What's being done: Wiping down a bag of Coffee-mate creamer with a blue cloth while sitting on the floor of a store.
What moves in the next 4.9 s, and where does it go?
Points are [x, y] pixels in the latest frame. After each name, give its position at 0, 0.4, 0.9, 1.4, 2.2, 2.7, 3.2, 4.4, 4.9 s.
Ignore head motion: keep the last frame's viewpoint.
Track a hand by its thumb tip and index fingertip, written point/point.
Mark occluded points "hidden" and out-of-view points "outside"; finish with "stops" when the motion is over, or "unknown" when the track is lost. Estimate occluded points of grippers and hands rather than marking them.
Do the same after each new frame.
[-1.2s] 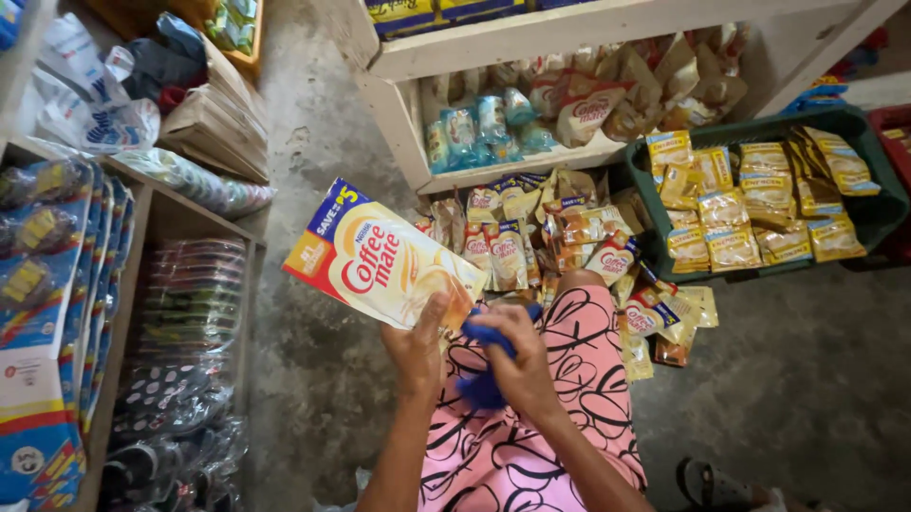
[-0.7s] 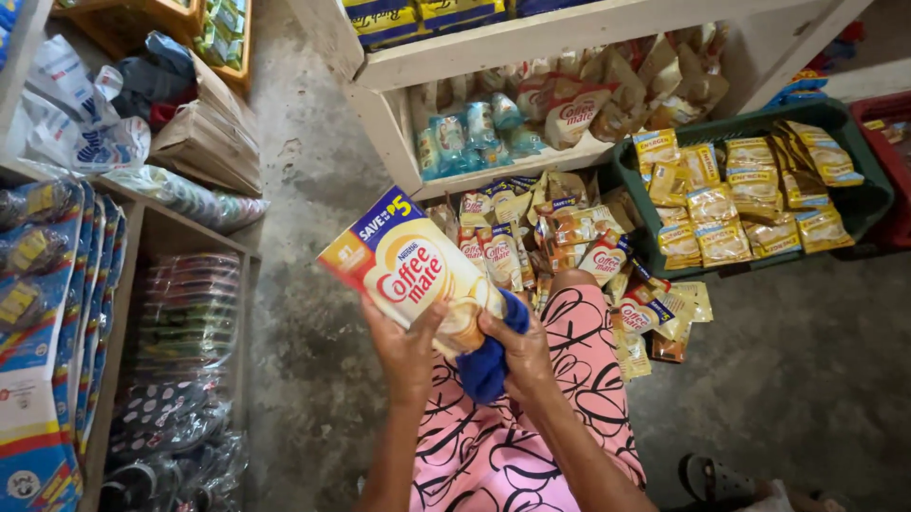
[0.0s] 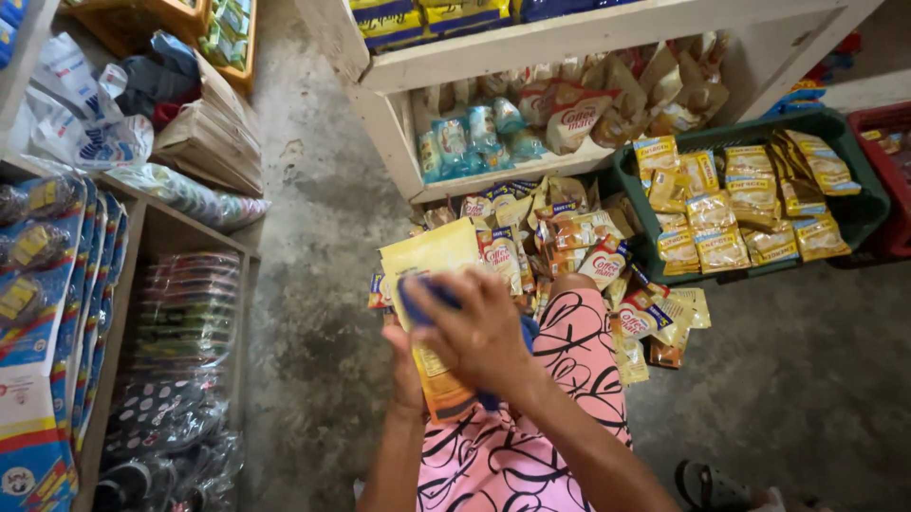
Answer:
large Coffee-mate creamer bag: [438, 316] [407, 298] [418, 320] [412, 325] [395, 288] [389, 292] [358, 267] [385, 285] [413, 270]
blue cloth: [463, 324] [453, 305] [449, 307] [460, 303] [446, 317] [463, 307] [449, 354] [469, 360] [477, 383]
left hand: [397, 339]/[432, 311] [372, 323]/[405, 294] [365, 347]/[412, 314] [370, 362]/[424, 316] [367, 331]/[398, 296] [369, 327]/[396, 285] [324, 290]/[361, 231] [348, 300]/[381, 262] [410, 292]/[402, 269]
right hand: [411, 328]/[410, 280] [433, 323]/[443, 277] [417, 318]/[421, 268] [435, 286]/[439, 244] [408, 331]/[412, 285] [451, 298]/[454, 258] [393, 385]/[394, 348] [463, 347]/[442, 309] [486, 314]/[478, 314]

